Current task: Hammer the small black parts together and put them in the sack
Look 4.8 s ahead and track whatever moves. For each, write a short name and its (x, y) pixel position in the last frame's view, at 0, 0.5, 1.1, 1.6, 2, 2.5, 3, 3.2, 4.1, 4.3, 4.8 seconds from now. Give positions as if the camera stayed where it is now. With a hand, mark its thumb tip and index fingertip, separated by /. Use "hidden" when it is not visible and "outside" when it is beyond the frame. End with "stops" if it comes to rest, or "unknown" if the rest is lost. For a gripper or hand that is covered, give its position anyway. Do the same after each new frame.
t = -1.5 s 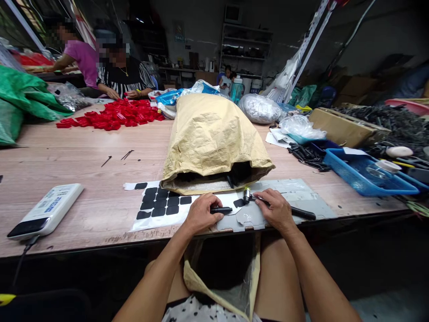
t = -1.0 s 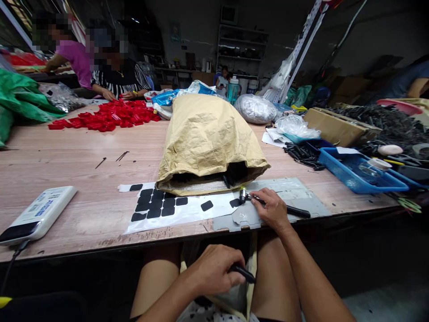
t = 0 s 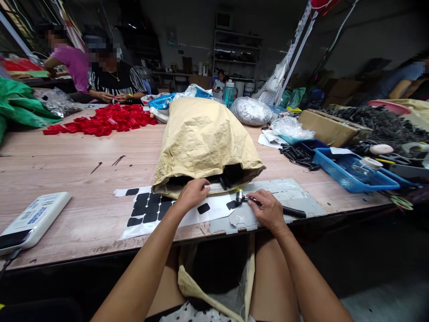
small hammer with black handle: (269, 205) (268, 205) (268, 205) (254, 218) (248, 222) (262, 213) (271, 205) stops
long black plastic part: hidden (209, 180) (216, 211) (217, 212) (212, 212) (218, 212) (216, 212) (217, 212) hidden hidden hidden
left hand: (209, 187)/(211, 186) (210, 184)/(207, 182) (214, 215)/(214, 211) (215, 215)/(216, 211) (215, 215)/(216, 213) (214, 216)/(215, 211) (212, 217)/(213, 211) (212, 218)/(213, 212) (227, 277)/(231, 266) (220, 192)/(227, 188) (220, 194)/(220, 191)
right hand: (251, 200)/(247, 196) (251, 200)/(247, 196) (251, 200)/(247, 196) (239, 210)/(230, 201) (232, 215)/(221, 206) (245, 205)/(238, 197) (254, 201)/(250, 197) stops

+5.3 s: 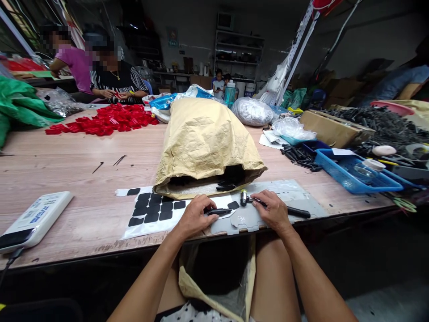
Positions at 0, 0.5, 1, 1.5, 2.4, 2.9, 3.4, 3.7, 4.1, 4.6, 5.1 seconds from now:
small hammer with black handle: (273, 206) (257, 216) (257, 217) (264, 212) (268, 207) stops
long black plastic part: (226, 188) (226, 188) (226, 188) (226, 188) (226, 188) (226, 188) (226, 188) (226, 188) (223, 186) (215, 211) (216, 211)
left hand: (216, 216)/(216, 211) (216, 216)/(219, 212) (216, 216)/(219, 212) (213, 217)/(216, 212) (211, 218)/(214, 211) (221, 276)/(224, 269) unknown
right hand: (255, 201)/(251, 197) (243, 209)/(233, 200) (239, 211)/(229, 203) (249, 203)/(243, 199) (250, 204)/(247, 200) (250, 204)/(246, 200) (250, 204)/(247, 200) (250, 204)/(247, 200) (250, 204)/(246, 200) (250, 204)/(247, 200) (250, 203)/(244, 198)

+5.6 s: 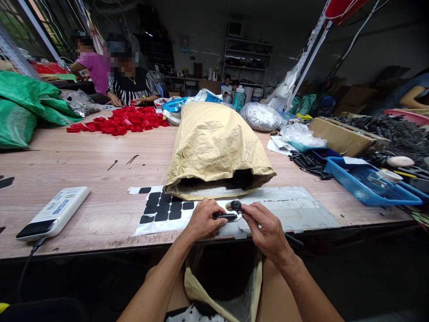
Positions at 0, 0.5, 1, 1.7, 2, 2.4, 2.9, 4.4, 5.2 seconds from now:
small hammer with black handle: (265, 223) (269, 228) (279, 214) (279, 214) (279, 214) (279, 214) (279, 214) (279, 214) (260, 227)
long black plastic part: (225, 216) (223, 216) (224, 217) (223, 216) (223, 217) (248, 281) hidden hidden hidden
left hand: (226, 221)/(227, 216) (225, 221)/(226, 216) (223, 221)/(225, 216) (221, 221)/(224, 215) (222, 221)/(224, 215) (244, 285)/(248, 276) (225, 274)/(229, 268) (226, 219)/(225, 214) (225, 220)/(224, 215)
right hand: (245, 217)/(237, 207) (250, 218)/(241, 210) (260, 207)/(256, 204) (260, 208)/(256, 203) (260, 208)/(256, 203) (260, 208)/(257, 204) (261, 208)/(256, 204) (260, 208)/(257, 202) (243, 219)/(233, 210)

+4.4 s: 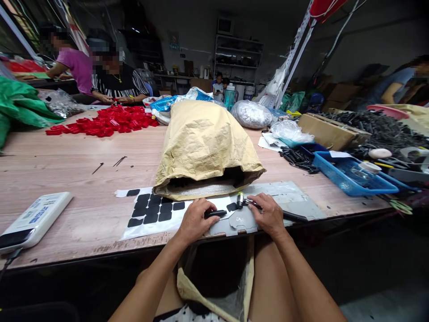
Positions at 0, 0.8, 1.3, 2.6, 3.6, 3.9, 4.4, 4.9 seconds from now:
small hammer with black handle: (269, 209) (249, 223) (256, 222) (266, 211) (266, 210) (266, 210) (266, 211) (262, 213)
long black plastic part: (215, 213) (212, 214) (215, 214) (227, 268) hidden hidden hidden hidden
left hand: (218, 217)/(216, 212) (216, 219)/(216, 214) (216, 219)/(216, 213) (229, 273)/(230, 268) (240, 181)/(237, 181) (238, 184)/(233, 182) (217, 217)/(215, 211) (217, 218)/(217, 214)
right hand: (251, 204)/(248, 199) (233, 216)/(223, 208) (240, 213)/(231, 205) (249, 207)/(245, 202) (248, 206)/(245, 202) (248, 206)/(245, 202) (249, 206)/(245, 202) (246, 206)/(239, 197)

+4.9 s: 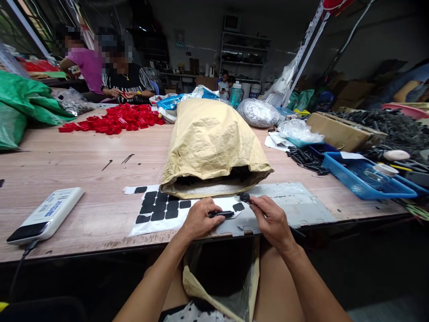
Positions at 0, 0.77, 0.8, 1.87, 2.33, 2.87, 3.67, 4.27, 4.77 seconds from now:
small hammer with black handle: (270, 215) (266, 224) (266, 224) (272, 211) (273, 212) (272, 211) (271, 210) (272, 212) (255, 220)
long black plastic part: (222, 214) (220, 214) (220, 214) (220, 215) (239, 275) hidden hidden hidden hidden
long black plastic part: hidden hidden hidden hidden hidden (223, 184) (220, 186) (218, 211) (219, 212)
left hand: (223, 218)/(223, 213) (222, 217)/(223, 213) (222, 217)/(223, 213) (219, 219)/(221, 213) (237, 287)/(238, 276) unknown
right hand: (253, 207)/(246, 198) (248, 213)/(238, 206) (248, 213)/(239, 207) (253, 205)/(249, 200) (253, 205)/(249, 200) (253, 205)/(249, 201) (253, 205)/(249, 201) (255, 203)/(249, 197) (238, 213)/(228, 206)

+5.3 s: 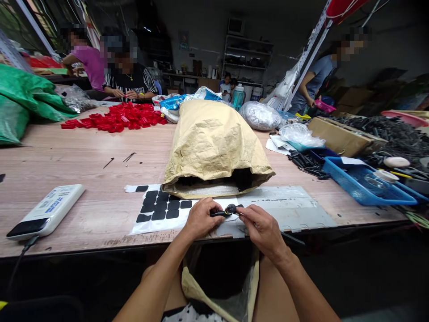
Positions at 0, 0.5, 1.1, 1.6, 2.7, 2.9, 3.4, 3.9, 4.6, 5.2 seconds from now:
small hammer with black handle: (262, 224) (273, 214) (273, 215) (274, 215) (273, 214) (273, 213) (274, 214) (268, 219) (265, 223) (280, 213)
long black plastic part: (219, 213) (220, 214) (230, 231) hidden hidden hidden hidden hidden hidden hidden
long black plastic part: hidden hidden hidden hidden hidden (215, 183) (224, 213) stops
left hand: (223, 217)/(223, 213) (221, 220)/(222, 211) (231, 239)/(235, 232) unknown
right hand: (245, 215)/(236, 208) (255, 205)/(249, 200) (254, 205)/(250, 200) (255, 205)/(250, 200) (255, 204)/(250, 200) (254, 205)/(250, 200) (254, 205)/(250, 200) (251, 207)/(243, 200) (249, 214)/(240, 207) (262, 206)/(256, 202)

